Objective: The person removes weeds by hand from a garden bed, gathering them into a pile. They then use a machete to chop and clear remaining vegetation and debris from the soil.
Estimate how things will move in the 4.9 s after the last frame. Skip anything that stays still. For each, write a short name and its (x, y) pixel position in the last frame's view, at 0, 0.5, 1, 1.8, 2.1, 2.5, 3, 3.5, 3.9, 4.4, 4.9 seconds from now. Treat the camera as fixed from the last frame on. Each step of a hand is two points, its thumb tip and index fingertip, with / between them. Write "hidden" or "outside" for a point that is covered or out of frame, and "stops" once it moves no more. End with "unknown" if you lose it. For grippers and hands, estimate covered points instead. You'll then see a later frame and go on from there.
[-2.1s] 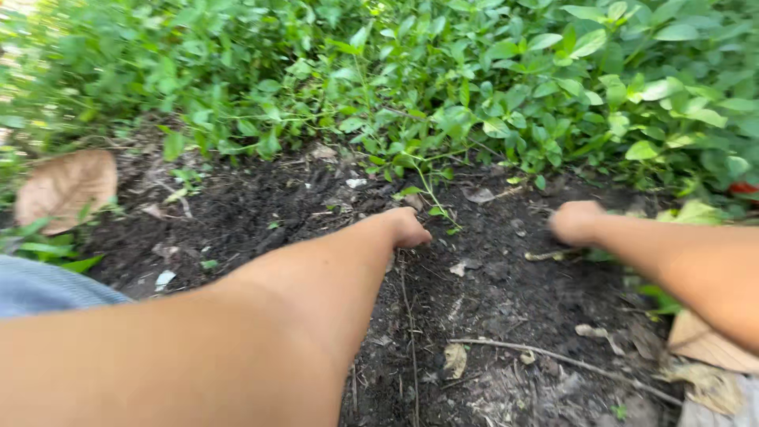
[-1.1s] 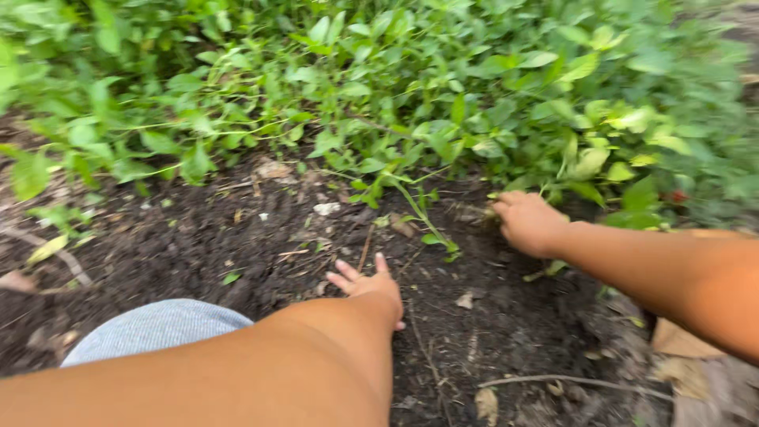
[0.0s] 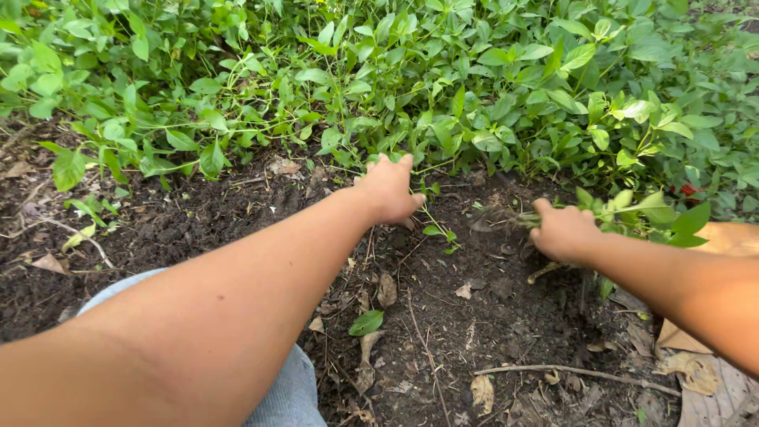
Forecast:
large bunch of leafy green weeds: (617, 219) (531, 238) (470, 247) (558, 148) (598, 171) (584, 166) (566, 139) (560, 133) (536, 144) (544, 136) (549, 125)
left hand: (420, 205)/(403, 163) (386, 125)/(381, 141) (370, 124)/(372, 144) (388, 118)/(392, 140) (392, 118)/(397, 136) (432, 109)/(434, 123) (461, 128)/(460, 141) (450, 143)/(447, 155) (450, 140)/(444, 152) (447, 132)/(440, 142) (447, 124)/(443, 133)
right hand: (537, 232)/(540, 214) (458, 244)/(462, 233) (428, 217)/(443, 216) (500, 119)/(514, 112) (559, 188)/(559, 183) (538, 170)/(525, 164) (527, 139)/(519, 131) (521, 132)/(528, 129) (520, 148)/(520, 146) (522, 139)/(526, 135) (524, 134)/(532, 126)

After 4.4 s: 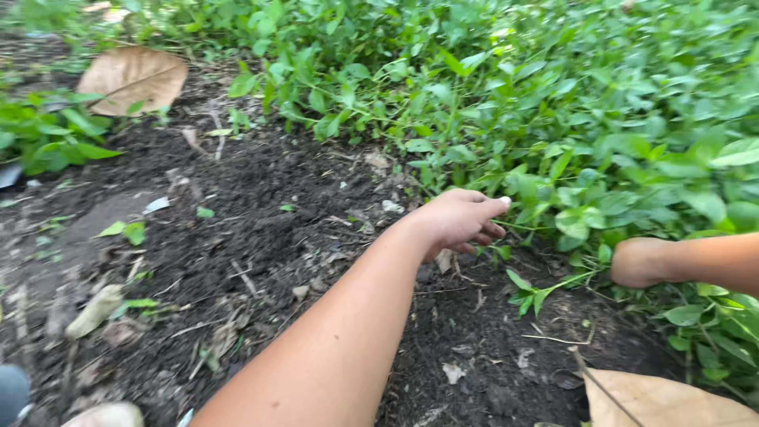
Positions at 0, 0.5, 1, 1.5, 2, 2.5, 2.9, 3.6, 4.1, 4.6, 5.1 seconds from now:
large bunch of leafy green weeds: (664, 291) (664, 274) (638, 263) (574, 305) (506, 290) (494, 314) (510, 318) (530, 287) (433, 242) (433, 227) (430, 243)
left hand: (506, 201)/(502, 213) (514, 196)/(512, 207) (511, 205)/(496, 218) (596, 256)/(576, 280) (439, 187)/(436, 193) (473, 224)/(467, 226) (502, 228)/(492, 231) (534, 203)/(507, 204) (345, 181)/(343, 186) (403, 201)/(400, 179) (428, 291)/(424, 249)
right hand: (631, 279)/(640, 278) (625, 267)/(642, 265) (604, 264)/(625, 267) (545, 339)/(563, 342) (558, 268)/(573, 258) (693, 315)/(688, 298) (664, 309)/(692, 309) (561, 159)/(560, 173) (647, 217)/(635, 228) (565, 255)/(542, 225) (597, 267)/(595, 254)

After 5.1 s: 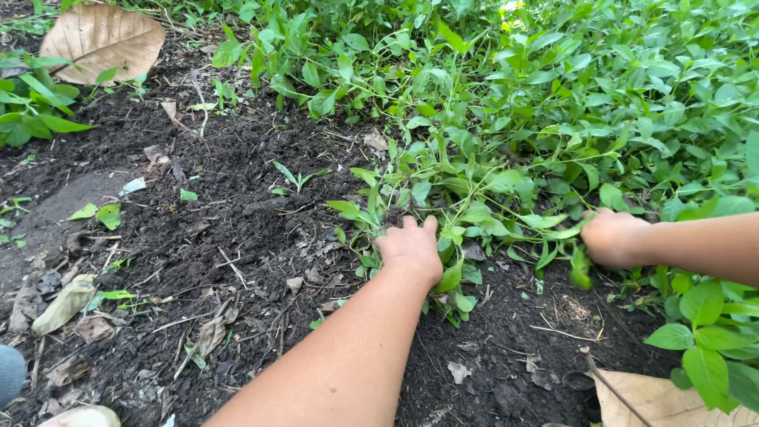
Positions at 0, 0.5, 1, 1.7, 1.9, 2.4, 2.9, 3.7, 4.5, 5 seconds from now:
large bunch of leafy green weeds: (433, 219) (452, 224) (573, 305) (549, 297) (548, 293) (549, 292) (548, 292) (534, 230) (476, 221) (490, 252)
left hand: (428, 270)/(426, 225) (438, 238)/(433, 224) (637, 243)/(626, 283) (553, 228)/(542, 246) (549, 231)/(538, 247) (548, 239)/(535, 249) (552, 246)/(537, 249) (522, 195)/(511, 189) (452, 146)/(463, 162) (477, 179)/(478, 190)
right hand: (601, 252)/(600, 239) (589, 251)/(588, 246) (598, 307)/(572, 296) (631, 314)/(646, 275) (645, 306)/(675, 306) (658, 307)/(686, 309) (697, 304)/(703, 321) (629, 225)/(626, 207) (583, 214)/(543, 188) (490, 249)/(491, 216)

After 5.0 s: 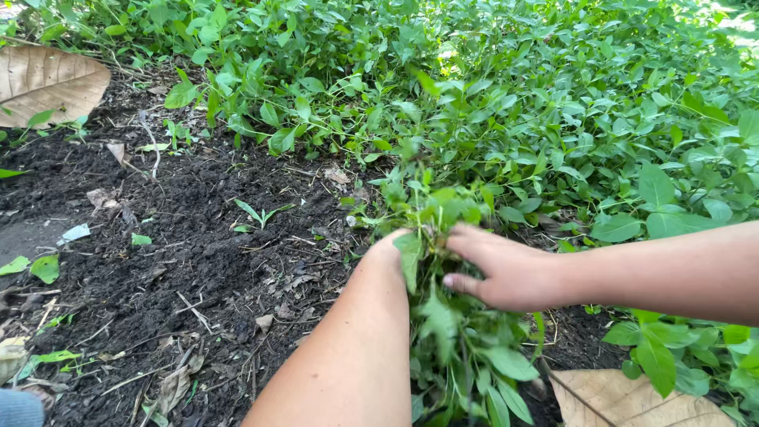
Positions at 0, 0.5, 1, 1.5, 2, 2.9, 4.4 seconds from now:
large bunch of leafy green weeds: (451, 279) (289, 194) (338, 255) (332, 252) (367, 263) (33, 193) (82, 218)
left hand: (433, 211)/(434, 220) (228, 171)/(222, 173) (326, 267)/(320, 260) (316, 272)/(305, 261) (388, 218)/(372, 246) (247, 195)/(240, 193) (273, 283)/(192, 234)
right hand: (450, 277)/(448, 245) (503, 222)/(512, 223) (444, 199)/(453, 228) (458, 214)/(461, 219) (351, 270)/(351, 274) (422, 356)/(416, 294) (416, 348)/(412, 300)

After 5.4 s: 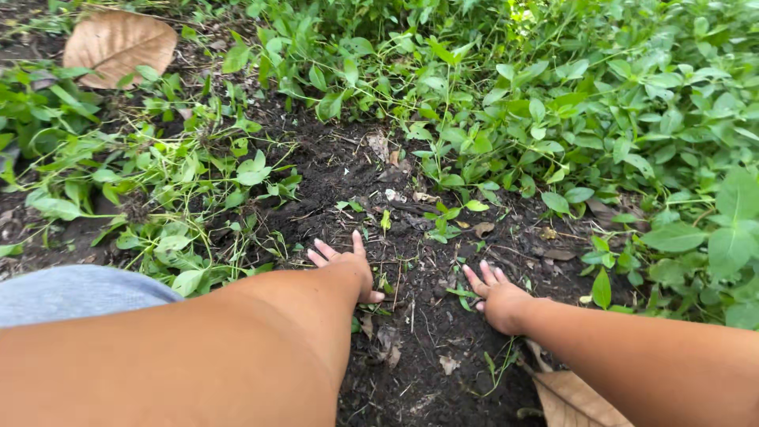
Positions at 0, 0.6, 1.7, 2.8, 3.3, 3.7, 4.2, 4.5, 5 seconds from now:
small leafy weed sprig: hidden (500, 204) (478, 197) (361, 217) (194, 126) (285, 181) (272, 205) (278, 202) (336, 242)
left hand: (384, 301)/(352, 231) (388, 304)/(362, 235) (379, 300)/(351, 230) (363, 167)/(374, 180) (207, 124)/(200, 108) (312, 155)/(303, 162) (287, 169)/(274, 174) (276, 165)/(263, 171) (339, 190)/(319, 196)
right hand: (478, 307)/(466, 267) (460, 239)/(462, 231) (479, 196)/(489, 206) (357, 187)/(374, 169) (453, 247)/(462, 231) (437, 239)/(442, 229) (442, 202)/(473, 184) (445, 216)/(453, 213) (347, 185)/(350, 195)

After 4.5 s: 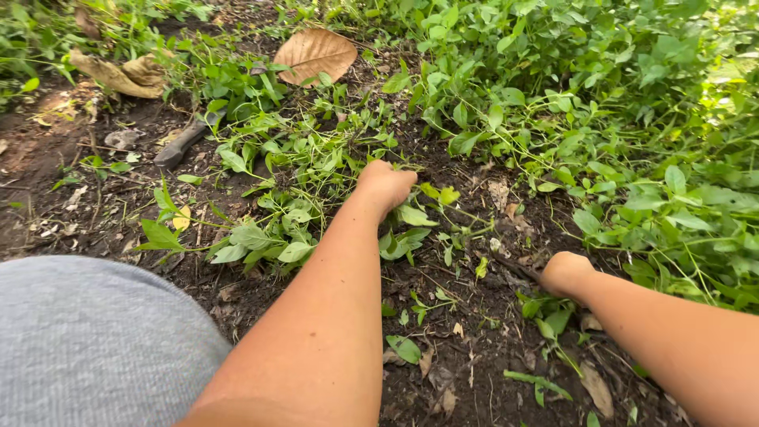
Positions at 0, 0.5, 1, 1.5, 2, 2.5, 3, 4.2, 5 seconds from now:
small leafy weed sprig: (409, 213) (454, 268) (474, 250) (285, 247) stops
long weed stems with soil-covered roots: hidden hidden hidden (598, 195) (576, 204) (582, 218) (585, 239) (412, 186) (458, 226)
left hand: (411, 180)/(396, 181) (462, 221)/(438, 219) (439, 211)/(429, 213) (334, 172)/(265, 129) (457, 179)/(405, 138) (480, 232)/(441, 221) (471, 230)/(447, 226) (345, 136)/(360, 138) (475, 181)/(469, 184)
right hand: (550, 283)/(559, 284) (466, 218)/(466, 228) (459, 182)/(453, 195) (569, 246)/(592, 196) (550, 246)/(571, 207) (571, 252)/(591, 230) (567, 242)/(584, 241) (481, 176)/(513, 120) (479, 201)/(465, 170)

